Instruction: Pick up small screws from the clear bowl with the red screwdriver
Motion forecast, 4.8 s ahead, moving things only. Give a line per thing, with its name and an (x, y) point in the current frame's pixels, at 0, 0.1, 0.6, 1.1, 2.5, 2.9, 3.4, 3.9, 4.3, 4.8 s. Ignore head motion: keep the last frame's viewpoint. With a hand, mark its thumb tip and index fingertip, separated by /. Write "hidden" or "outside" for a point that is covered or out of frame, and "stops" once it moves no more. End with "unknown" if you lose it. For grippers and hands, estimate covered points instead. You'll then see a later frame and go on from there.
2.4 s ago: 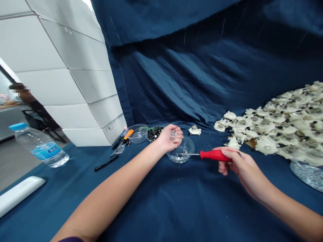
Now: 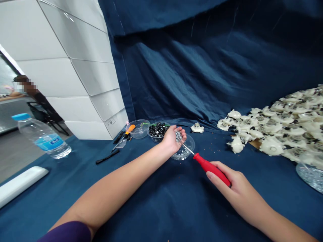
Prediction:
red-handled screwdriver: (204, 163) (203, 163) (203, 162) (204, 160) (210, 162) (210, 161) (206, 163) (201, 164) (195, 159) (189, 158)
handful of small silver screws and washers: (178, 136) (178, 137) (180, 138) (181, 138) (171, 126) (176, 133) (179, 136) (178, 137) (175, 132) hidden
left hand: (176, 127)/(179, 128) (175, 128)/(180, 128) (169, 127)/(182, 126) (169, 127)/(183, 126) (160, 117)/(173, 115) (165, 120)/(181, 119) (169, 123)/(182, 122) (176, 126)/(178, 128) (176, 124)/(174, 126) (175, 121)/(169, 129)
right hand: (208, 173)/(203, 167) (207, 173)/(203, 166) (207, 171)/(202, 162) (208, 171)/(203, 161) (217, 171)/(211, 163) (214, 171)/(209, 162) (210, 170)/(205, 162) (203, 174)/(201, 170) (197, 167)/(195, 163) (189, 164)/(187, 164)

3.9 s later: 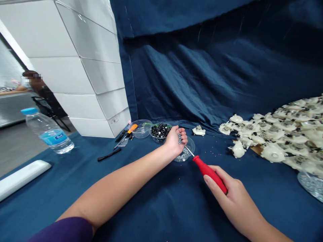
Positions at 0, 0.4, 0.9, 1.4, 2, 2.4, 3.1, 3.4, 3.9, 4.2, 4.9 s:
red-handled screwdriver: (202, 166) (197, 160) (191, 159) (192, 160) (194, 160) (194, 159) (192, 161) (193, 160) (195, 158) (195, 158) (197, 159)
left hand: (179, 127)/(181, 129) (179, 125)/(177, 127) (177, 122)/(172, 130) (179, 125)/(175, 131) (171, 123)/(185, 124) (170, 123)/(184, 123) (180, 127)/(176, 134) (173, 127)/(184, 128) (172, 127)/(192, 127) (172, 126)/(192, 127) (165, 121)/(181, 120)
right hand: (205, 176)/(202, 172) (198, 168)/(196, 165) (191, 165)/(188, 165) (192, 168)/(189, 168) (194, 167)/(191, 167) (195, 165)/(192, 166) (191, 170)/(189, 170) (192, 167)/(190, 169) (194, 165)/(192, 166) (195, 165)/(192, 165) (198, 166)/(195, 166)

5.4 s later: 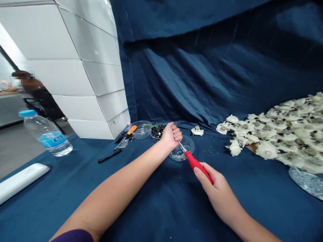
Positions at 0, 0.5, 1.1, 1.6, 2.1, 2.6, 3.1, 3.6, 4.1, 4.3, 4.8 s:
left hand: (174, 123)/(172, 129) (174, 123)/(173, 128) (173, 121)/(172, 124) (172, 120)/(175, 123) (170, 120)/(176, 122) (170, 122)/(178, 122) (170, 122)/(178, 122) (170, 122)/(180, 122) (172, 120)/(183, 120) stops
right hand: (194, 167)/(192, 173) (196, 166)/(196, 176) (196, 166)/(195, 176) (197, 165)/(194, 173) (197, 164)/(197, 174) stops

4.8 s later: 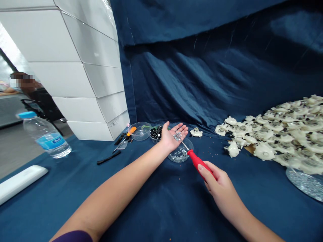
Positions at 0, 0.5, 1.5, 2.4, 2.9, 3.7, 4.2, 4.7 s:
red-handled screwdriver: (195, 159) (196, 159) (199, 157) (217, 174) (217, 190) (208, 160) (203, 163) (199, 166)
few tiny silver screws: hidden hidden hidden (186, 138) (181, 169) stops
left hand: (170, 123)/(181, 123) (170, 123)/(181, 123) (169, 122)/(181, 122) (168, 118)/(161, 127) (177, 121)/(169, 128) (173, 129)/(175, 130) (173, 127)/(182, 128) (173, 128)/(183, 127)
right hand: (198, 164)/(195, 170) (198, 164)/(195, 169) (202, 163)/(198, 166) (223, 188)/(217, 181) (225, 198)/(219, 192) (214, 167)/(209, 168) (206, 171)/(202, 166) (202, 174)/(198, 171)

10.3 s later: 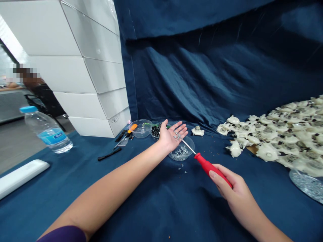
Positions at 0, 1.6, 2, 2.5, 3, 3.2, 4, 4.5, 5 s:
red-handled screwdriver: (205, 164) (227, 192) (230, 182) (220, 159) (222, 162) (221, 163) (215, 163) (217, 162) (214, 164)
handful of small silver screws and washers: (177, 135) (181, 150) stops
left hand: (168, 121)/(181, 121) (185, 146)/(184, 146) (152, 192)/(151, 196) (171, 145)/(171, 141) (170, 158)/(167, 156) (170, 157)/(170, 145) (170, 159)/(174, 152) stops
right hand: (209, 169)/(203, 170) (237, 206)/(228, 192) (240, 193)/(230, 182) (225, 165)/(220, 160) (230, 160)/(223, 165) (228, 159)/(223, 166) (223, 161)/(215, 165) (226, 159)/(218, 165) (223, 161)/(214, 169)

